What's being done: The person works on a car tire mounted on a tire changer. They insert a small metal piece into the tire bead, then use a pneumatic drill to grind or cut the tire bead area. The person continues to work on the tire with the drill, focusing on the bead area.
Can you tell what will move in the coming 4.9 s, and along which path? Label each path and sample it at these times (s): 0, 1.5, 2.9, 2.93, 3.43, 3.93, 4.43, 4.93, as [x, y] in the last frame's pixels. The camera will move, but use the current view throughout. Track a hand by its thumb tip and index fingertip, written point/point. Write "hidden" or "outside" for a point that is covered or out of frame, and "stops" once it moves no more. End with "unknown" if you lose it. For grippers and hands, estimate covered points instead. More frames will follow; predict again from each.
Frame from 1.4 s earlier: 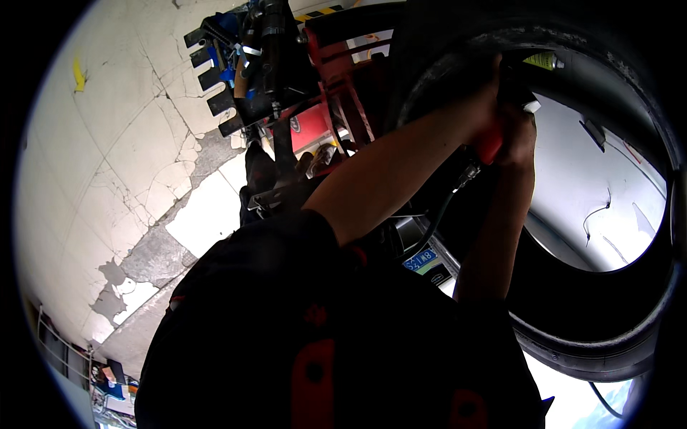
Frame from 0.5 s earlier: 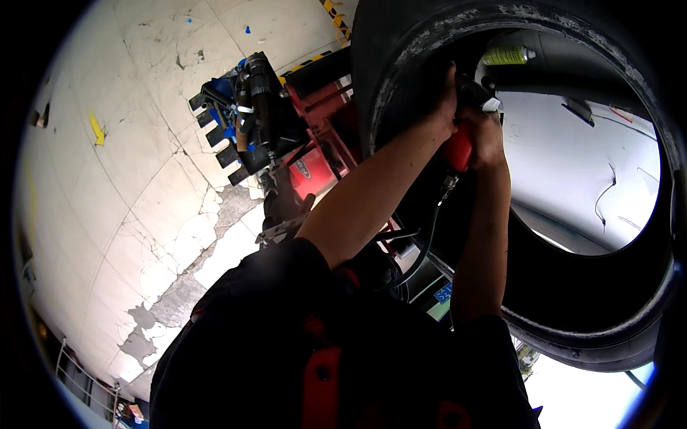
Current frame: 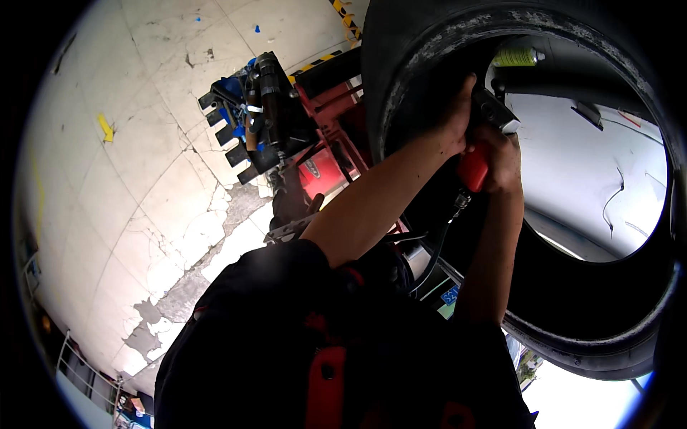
pneumatic drill with red handle: [486, 132] [479, 118] [475, 123] [477, 130] [484, 136] [484, 130] [472, 115] [471, 125]
left hand: [468, 72]/[492, 102] [461, 65]/[485, 95] [461, 66]/[484, 97] [463, 68]/[488, 99] [472, 76]/[495, 104] [470, 73]/[490, 101] [459, 68]/[478, 91] [460, 70]/[481, 91]
right hand: [480, 124]/[472, 123] [473, 117]/[467, 118] [468, 119]/[463, 116] [471, 125]/[466, 120] [476, 130]/[469, 124] [476, 123]/[469, 120] [465, 109]/[460, 108] [468, 119]/[463, 111]

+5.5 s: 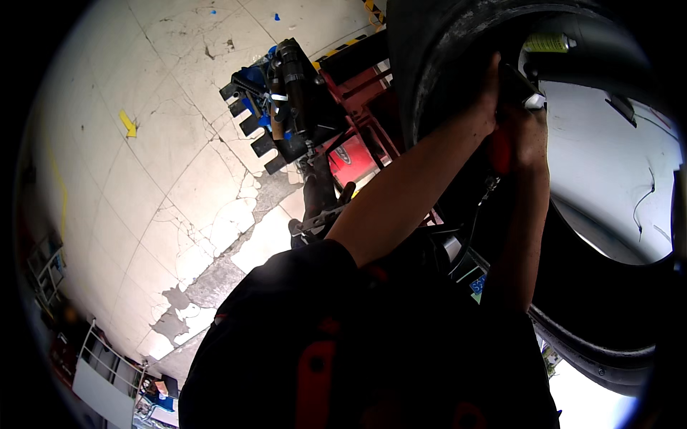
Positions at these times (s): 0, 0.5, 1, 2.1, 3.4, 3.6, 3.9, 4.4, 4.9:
pneumatic drill with red handle: [511, 114] [500, 99] [502, 104] [501, 100] [501, 98] [537, 165] [547, 183] [550, 219] [553, 220]
left hand: [490, 49]/[514, 74] [475, 41]/[503, 71] [485, 45]/[511, 74] [482, 41]/[503, 71] [480, 41]/[506, 74] [518, 85]/[546, 128] [538, 108]/[563, 156] [539, 215]/[544, 211] [538, 205]/[544, 207]
right hand: [503, 103]/[494, 96] [492, 94]/[486, 94] [495, 101]/[489, 94] [494, 95]/[488, 91] [497, 97]/[490, 94] [530, 169]/[527, 149] [538, 193]/[567, 156] [552, 235]/[580, 200] [563, 243]/[579, 205]

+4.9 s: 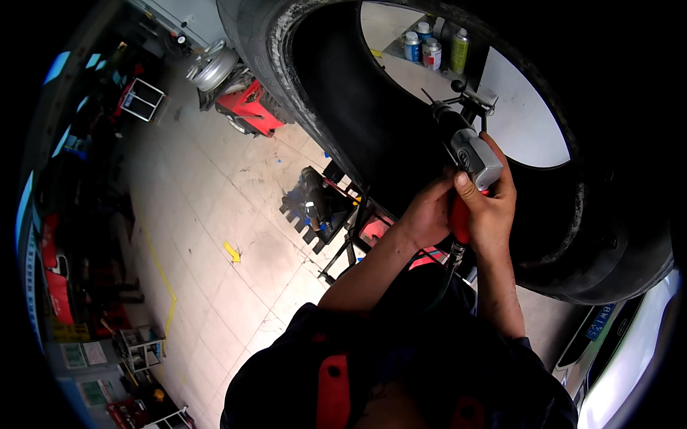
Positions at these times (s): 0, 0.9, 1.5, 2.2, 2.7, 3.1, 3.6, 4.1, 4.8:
pneumatic drill with red handle: [469, 172] [439, 135] [430, 126] [431, 126] [421, 132] [419, 124] [433, 123] [424, 126] [424, 120]
left hand: [450, 172]/[474, 172] [377, 99]/[415, 89] [398, 97]/[424, 98] [401, 100]/[427, 100] [390, 104]/[415, 114] [391, 97]/[413, 107] [405, 96]/[425, 110] [393, 100]/[427, 99] [393, 101]/[423, 98]
right hand: [456, 174]/[482, 139] [420, 138]/[425, 115] [417, 125]/[414, 108] [416, 127]/[415, 117] [402, 133]/[403, 128] [399, 123]/[400, 123] [415, 122]/[410, 118] [407, 128]/[405, 125] [409, 123]/[408, 122]

